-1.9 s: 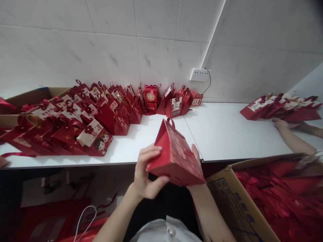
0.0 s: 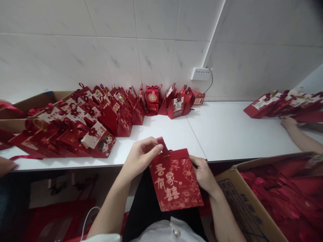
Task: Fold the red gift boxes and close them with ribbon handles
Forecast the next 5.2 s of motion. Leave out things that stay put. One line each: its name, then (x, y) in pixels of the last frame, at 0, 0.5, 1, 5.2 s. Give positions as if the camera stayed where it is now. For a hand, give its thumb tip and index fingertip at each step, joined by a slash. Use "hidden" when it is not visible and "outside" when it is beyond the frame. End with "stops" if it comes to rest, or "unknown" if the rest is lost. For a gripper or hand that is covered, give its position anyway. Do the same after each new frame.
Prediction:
red floral gift box with gold calligraphy: (176, 180) (177, 190) (179, 193) hidden
red and cream gift box with cartoon wedding couple: (99, 140) (99, 140) (99, 140) (107, 156)
left hand: (164, 145)/(161, 151) (165, 139)/(162, 146) (167, 139)/(165, 149) (97, 152)/(101, 152)
right hand: (180, 161)/(173, 159) (190, 178)/(175, 160) (190, 178)/(178, 163) (170, 178)/(167, 164)

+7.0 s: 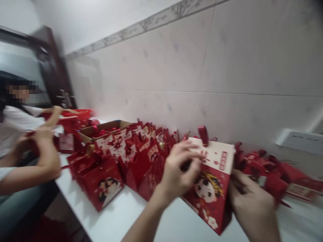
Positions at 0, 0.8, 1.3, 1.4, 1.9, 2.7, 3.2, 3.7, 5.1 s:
red and cream gift box with cartoon wedding couple: (208, 183) (200, 201) (223, 171) (223, 170) (220, 170) (211, 187) (230, 174) (217, 172) (217, 180)
left hand: (200, 159)/(204, 156) (186, 147)/(184, 154) (180, 142)/(184, 133) (182, 144)/(187, 135) (202, 169)/(196, 135) (195, 152)/(203, 152) (222, 213)/(216, 152) (215, 182)/(206, 152) (210, 209)/(193, 136)

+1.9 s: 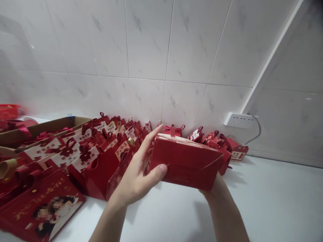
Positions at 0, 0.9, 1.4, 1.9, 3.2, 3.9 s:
red and cream gift box with cartoon wedding couple: (186, 160) (178, 180) (195, 161) (184, 162) (183, 172) (182, 198)
left hand: (168, 164)/(161, 126) (161, 146)/(170, 144) (188, 209)/(182, 141) (182, 174)/(172, 143) (177, 211)/(153, 129) (159, 142)/(160, 150)
right hand: (193, 147)/(180, 145) (191, 160)/(180, 150) (203, 144)/(189, 141) (193, 146)/(174, 150) (201, 149)/(184, 144) (190, 183)/(187, 161)

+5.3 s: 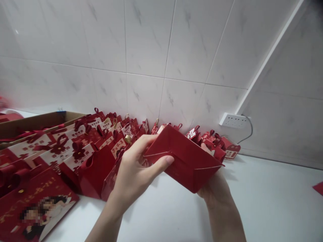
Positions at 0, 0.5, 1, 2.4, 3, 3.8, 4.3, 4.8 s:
red and cream gift box with cartoon wedding couple: (183, 157) (189, 192) (183, 186) (165, 177) (177, 185) (171, 190) (183, 187) (200, 176)
left hand: (171, 157)/(166, 140) (182, 189)/(183, 147) (177, 193)/(182, 150) unknown
right hand: (200, 141)/(179, 142) (195, 148)/(185, 140) unknown

